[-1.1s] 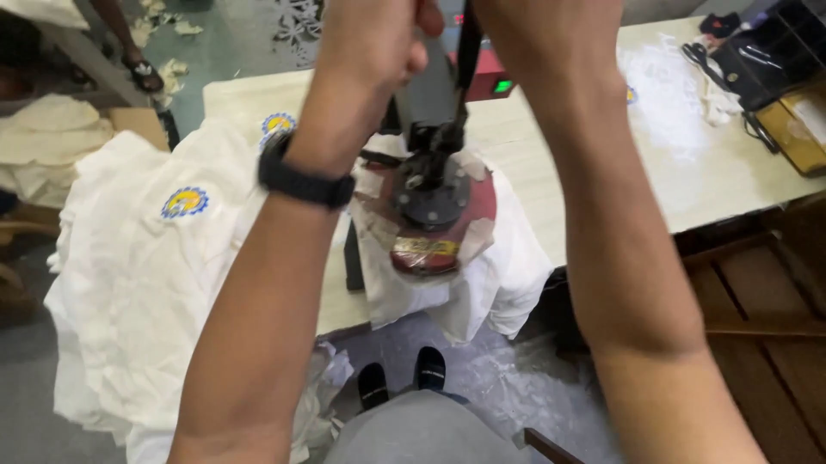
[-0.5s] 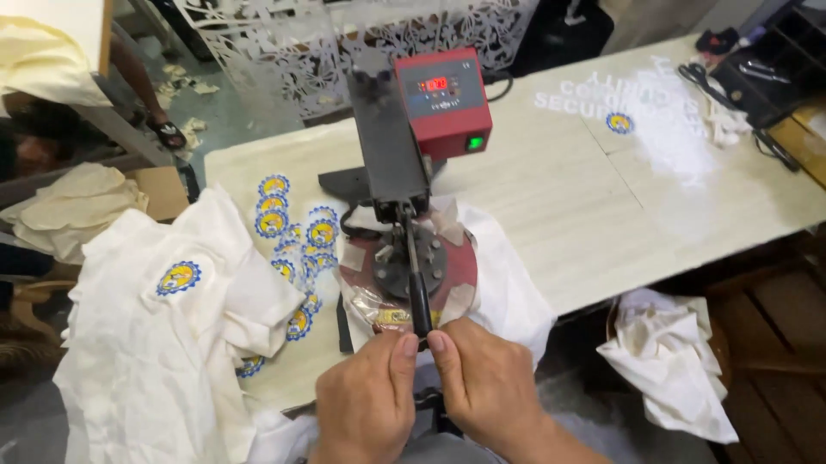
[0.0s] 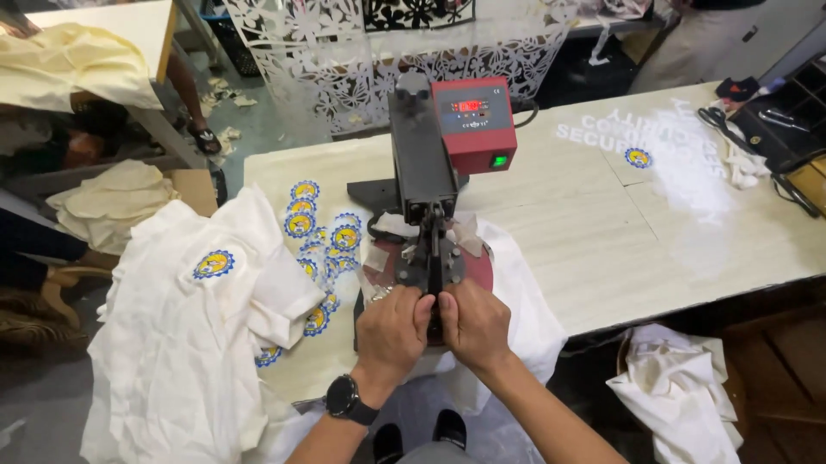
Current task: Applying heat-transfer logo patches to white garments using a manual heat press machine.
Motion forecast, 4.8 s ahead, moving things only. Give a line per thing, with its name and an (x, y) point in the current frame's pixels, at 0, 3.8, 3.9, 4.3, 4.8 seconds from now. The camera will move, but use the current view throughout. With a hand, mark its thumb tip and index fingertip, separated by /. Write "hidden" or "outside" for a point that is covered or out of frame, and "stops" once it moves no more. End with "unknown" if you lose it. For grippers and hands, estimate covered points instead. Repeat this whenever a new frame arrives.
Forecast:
red and black heat press swing head with lever: (432, 219) (507, 123) (505, 148) stops
round blue and yellow logo patch: hidden (351, 250) (364, 270) (423, 244) (420, 286)
left hand: (432, 297)/(417, 298) (342, 217)/(340, 218) (367, 234)/(365, 234) (411, 246)/(405, 231) (408, 280)/(398, 262)
right hand: (442, 292)/(443, 297) (508, 93)/(496, 65) (479, 152)/(482, 156) (432, 245)/(447, 232) (434, 285)/(437, 282)

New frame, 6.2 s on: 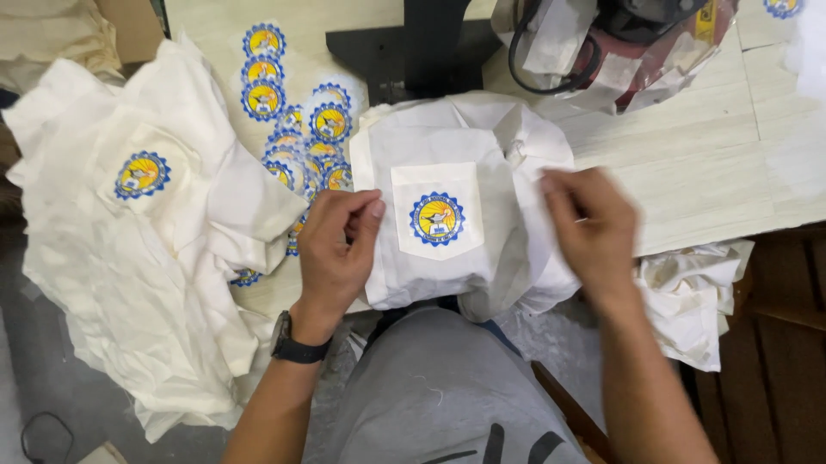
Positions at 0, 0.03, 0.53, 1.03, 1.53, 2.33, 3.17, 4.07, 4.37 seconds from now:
red and black heat press swing head with lever: (626, 36) (626, 36) outside (639, 20) (484, 134) (456, 195) (461, 142) (447, 180) (443, 190)
left hand: (385, 205)/(387, 194) (380, 196)/(381, 186) outside outside outside (507, 349)/(475, 338) (467, 251)/(440, 260) unknown
right hand: (540, 184)/(539, 175) (572, 167)/(571, 160) unknown

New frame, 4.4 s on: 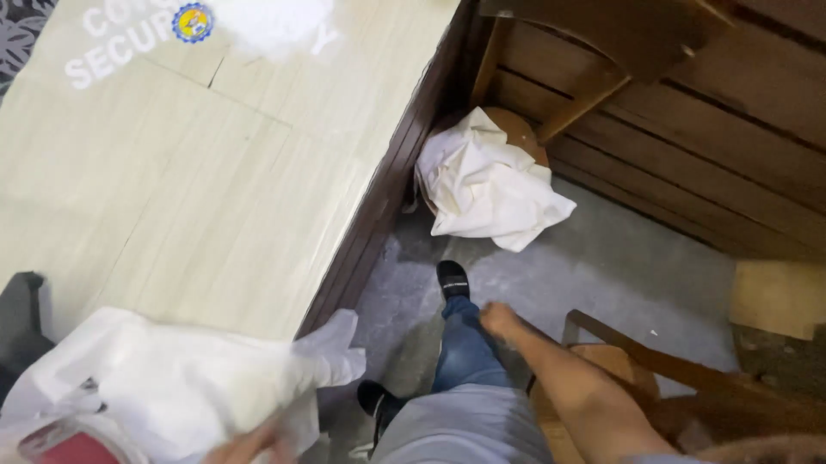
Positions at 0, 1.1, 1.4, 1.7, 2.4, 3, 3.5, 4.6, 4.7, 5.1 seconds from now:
white shirt with chest pocket: (490, 180) (462, 152) (497, 282) (333, 393) (327, 434) outside (308, 432) (268, 135) (253, 126) (253, 127)
left hand: (318, 447)/(309, 440) (417, 176)/(387, 141) (465, 250)/(468, 260) outside outside/(328, 424) outside outside (24, 154)/outside (177, 164)/(113, 171) (207, 159)/(162, 150)
right hand: (480, 305)/(479, 315) (502, 174)/(486, 172) (565, 212)/(573, 215) (497, 426)/(446, 319) (311, 410)/(268, 364) (391, 277)/(310, 301) (270, 210)/(203, 212) outside (221, 35)/outside (232, 114)/(218, 107)

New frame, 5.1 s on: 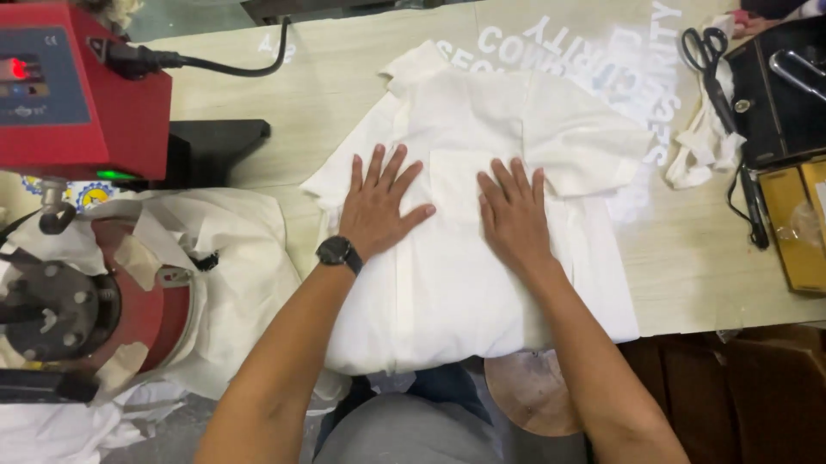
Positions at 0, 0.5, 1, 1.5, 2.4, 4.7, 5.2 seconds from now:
red and black heat press swing head with lever: (65, 264) (65, 264) (68, 246) (113, 230) (111, 223) hidden (180, 40)
white shirt with chest pocket: (232, 284) (232, 284) (232, 284) (232, 284) (232, 284) (169, 314) outside
round blue and yellow logo patch: hidden hidden hidden hidden hidden (19, 346) outside
left hand: (437, 211)/(420, 166) (348, 370)/(349, 338) outside outside outside outside/(24, 248) outside
right hand: (483, 200)/(481, 179) (480, 211)/(481, 192) (170, 299)/(170, 287) (28, 149)/(33, 104) (76, 152)/(78, 117) unknown

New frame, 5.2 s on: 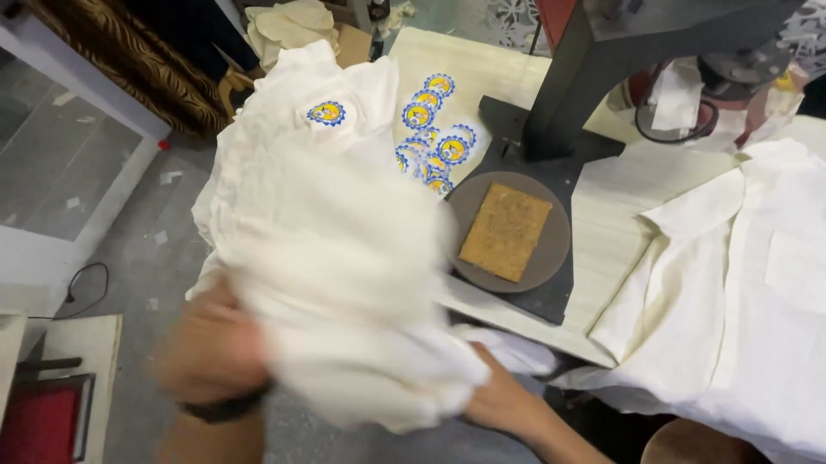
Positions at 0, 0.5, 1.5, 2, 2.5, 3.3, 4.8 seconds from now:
white shirt with chest pocket: (348, 303) (164, 150) (336, 137) stops
white shirt with chest pocket: (736, 284) (736, 284) (736, 284) (754, 299) outside (651, 407) (634, 209)
round blue and yellow logo patch: (356, 134) outside (352, 68) stops
right hand: (414, 443)/(417, 366) (229, 95)/(241, 89) (481, 350)/(480, 352) (659, 408)/(642, 390) outside (647, 463)/(645, 427) (644, 224)/(648, 208)

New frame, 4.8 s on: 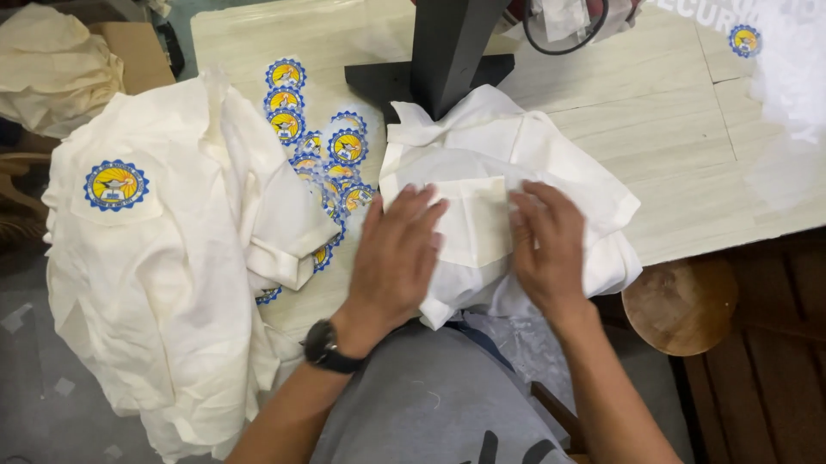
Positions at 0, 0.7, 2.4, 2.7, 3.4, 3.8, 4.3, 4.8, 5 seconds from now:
red and black heat press swing head with lever: (568, 19) (568, 19) hidden (497, 198) (479, 139) (476, 135) (477, 137) (478, 130) (483, 132)
white shirt with chest pocket: (503, 206) (511, 198) (563, 297) stops
left hand: (410, 235)/(424, 207) (471, 240)/(481, 199) (377, 189)/(391, 126) (369, 97)/(521, 138) (481, 304)/(466, 310) (478, 283)/(456, 280) (475, 287)/(451, 282) (481, 288)/(452, 279) (485, 285)/(455, 278)
right hand: (518, 214)/(515, 195) (485, 234)/(478, 192) unknown

